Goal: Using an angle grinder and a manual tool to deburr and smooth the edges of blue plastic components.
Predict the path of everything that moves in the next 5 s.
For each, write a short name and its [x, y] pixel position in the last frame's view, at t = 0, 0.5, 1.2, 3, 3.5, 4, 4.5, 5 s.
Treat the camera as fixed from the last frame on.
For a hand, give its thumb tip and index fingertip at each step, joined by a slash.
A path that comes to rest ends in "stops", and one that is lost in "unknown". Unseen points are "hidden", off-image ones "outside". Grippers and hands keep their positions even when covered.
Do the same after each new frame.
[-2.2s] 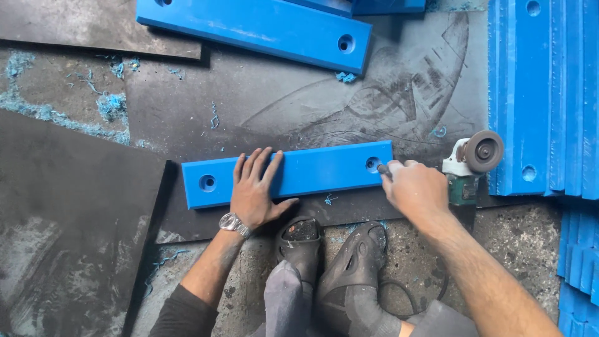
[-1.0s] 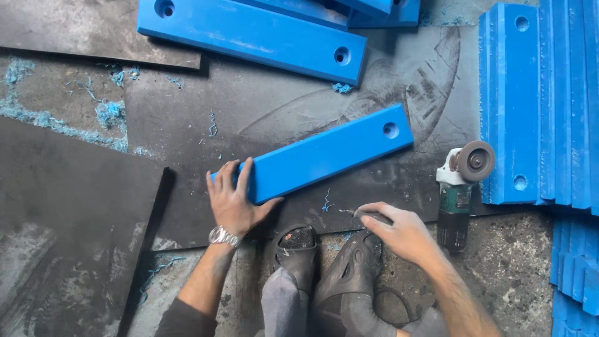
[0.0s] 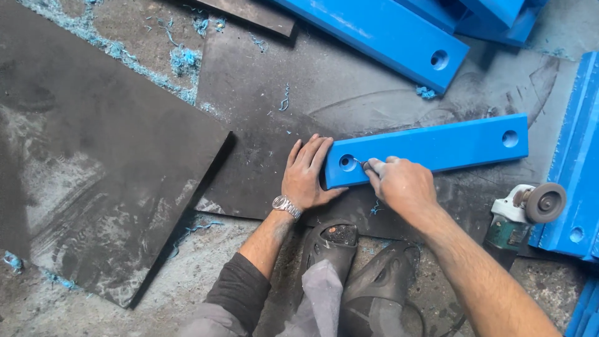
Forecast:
blue plastic bar with two holes: [427, 150] [427, 150] [408, 144] hidden hidden hidden hidden hidden
small hand deburring tool: [368, 167] [418, 214] [503, 294] hidden hidden hidden [457, 288] [457, 288]
left hand: [345, 188]/[330, 138] [344, 186]/[330, 141] [351, 184]/[352, 140] unknown
right hand: [365, 172]/[370, 167] [342, 157]/[346, 152] [489, 295]/[488, 286] unknown

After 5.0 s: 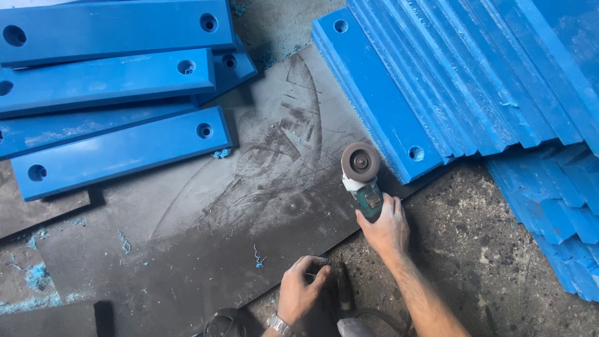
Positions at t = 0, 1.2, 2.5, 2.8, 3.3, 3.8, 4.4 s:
white and green angle grinder: [369, 193] hidden [458, 264] [445, 259] [427, 240] [417, 233] [389, 236]
blue plastic bar with two holes: [377, 91] [359, 130] [293, 215] [285, 223] [284, 227] [286, 232] [283, 234]
left hand: [328, 268]/[322, 262] [362, 220]/[344, 219] [296, 228]/[292, 205] [273, 235]/[268, 215] [271, 244]/[266, 226] [269, 245]/[269, 229] [269, 245]/[267, 231]

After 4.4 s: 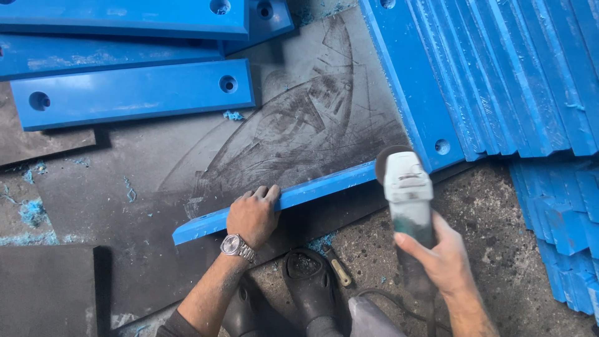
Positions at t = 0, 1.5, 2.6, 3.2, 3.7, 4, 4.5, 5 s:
white and green angle grinder: [410, 213] [453, 225] [410, 217] [363, 231] [275, 250] [316, 246] [266, 261] [279, 253]
blue plastic bar with two holes: [290, 198] [315, 185] [326, 180] [326, 180] [332, 180] stops
left hand: [274, 207]/[274, 192] [293, 198]/[293, 186] [240, 215]/[230, 200] [235, 216]/[231, 199] [231, 220]/[231, 201] [228, 223]/[230, 203] [237, 219]/[230, 204] [230, 222]/[229, 202]
right hand: [399, 236]/[408, 211] [442, 246]/[445, 223] [395, 235]/[402, 211] [356, 260]/[361, 225] [278, 286]/[286, 229] [310, 279]/[319, 227] [267, 297]/[276, 239] [282, 286]/[289, 233]

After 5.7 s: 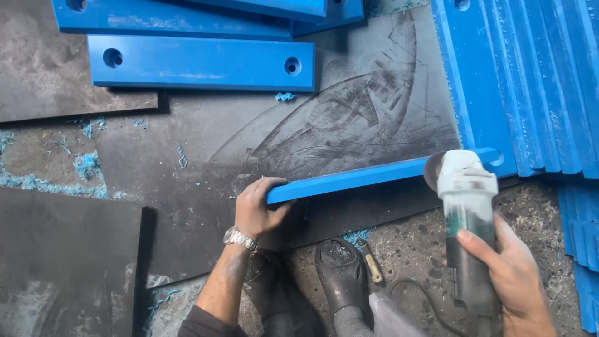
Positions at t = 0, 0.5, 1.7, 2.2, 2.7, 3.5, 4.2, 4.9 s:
white and green angle grinder: [468, 221] [461, 225] [434, 214] [511, 234] outside outside outside outside
blue plastic bar with two holes: [382, 174] [385, 174] [345, 160] [360, 150] outside outside outside outside
left hand: [288, 196]/[283, 179] [295, 200]/[299, 180] [252, 190]/[267, 166] [260, 175]/[260, 147] outside outside outside outside
right hand: [461, 234]/[459, 213] [462, 239]/[453, 215] [429, 230]/[424, 209] [503, 240]/[495, 225] outside/[571, 299] outside outside outside

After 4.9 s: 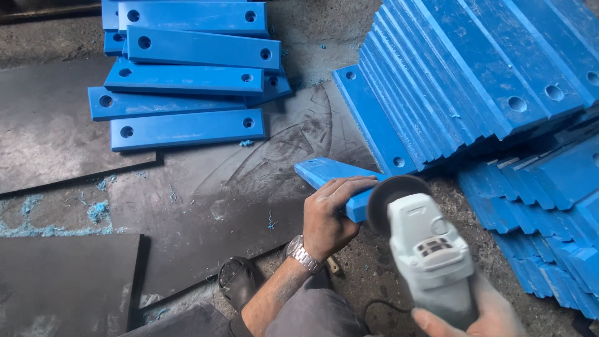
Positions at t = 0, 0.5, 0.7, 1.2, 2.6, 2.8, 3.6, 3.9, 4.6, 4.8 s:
white and green angle grinder: [433, 266] [495, 260] [483, 281] [463, 282] [408, 212] [405, 198] [350, 196] [368, 191] [384, 192] [371, 192]
blue plastic bar with two holes: [344, 183] [356, 186] [361, 187] [362, 189] [297, 183] [302, 185] [304, 190] [304, 190] [314, 183] [324, 179]
left hand: [368, 207]/[374, 183] [366, 205]/[375, 184] [374, 207]/[381, 185] [383, 216]/[388, 192] [311, 183]/[313, 170] [310, 189]/[310, 176] [273, 202]/[272, 194] [275, 203]/[271, 193] [275, 201]/[275, 191] [255, 211]/[256, 198]
right hand: [424, 310]/[450, 247] [475, 295]/[489, 256] [470, 326]/[477, 279] [469, 329]/[472, 274] [395, 215]/[408, 212] [392, 200]/[405, 196] [340, 201]/[358, 192] [355, 198]/[371, 190] [371, 194]/[382, 189] [356, 194]/[370, 187]

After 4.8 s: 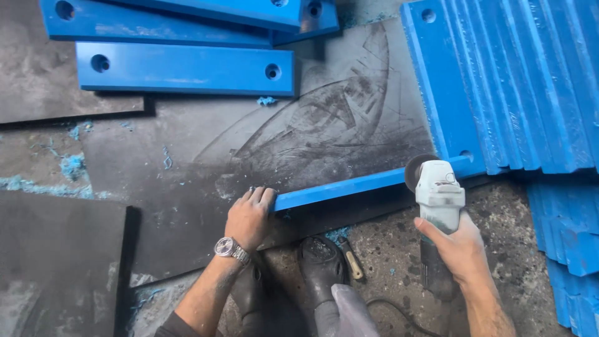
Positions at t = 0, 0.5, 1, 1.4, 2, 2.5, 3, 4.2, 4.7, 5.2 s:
white and green angle grinder: [437, 218] [349, 227] [346, 232] [326, 236] [297, 240] [449, 222] [376, 232] [511, 284] outside outside
blue plastic bar with two holes: [371, 183] [359, 183] [359, 188] [357, 186] [359, 187] [361, 190] [372, 182] [419, 247] outside outside
left hand: [270, 212]/[273, 194] [261, 213]/[262, 195] [263, 214]/[262, 198] [261, 216]/[260, 197] [264, 216]/[261, 198] [269, 215]/[267, 198] [279, 214]/[283, 194] [412, 247]/[396, 193] outside outside
right hand: [418, 219]/[433, 206] [334, 245]/[355, 221] [334, 247]/[351, 219] [310, 256]/[333, 228] [291, 263]/[303, 236] [429, 227]/[434, 222] [367, 252]/[376, 228] [490, 317]/[498, 277] outside outside

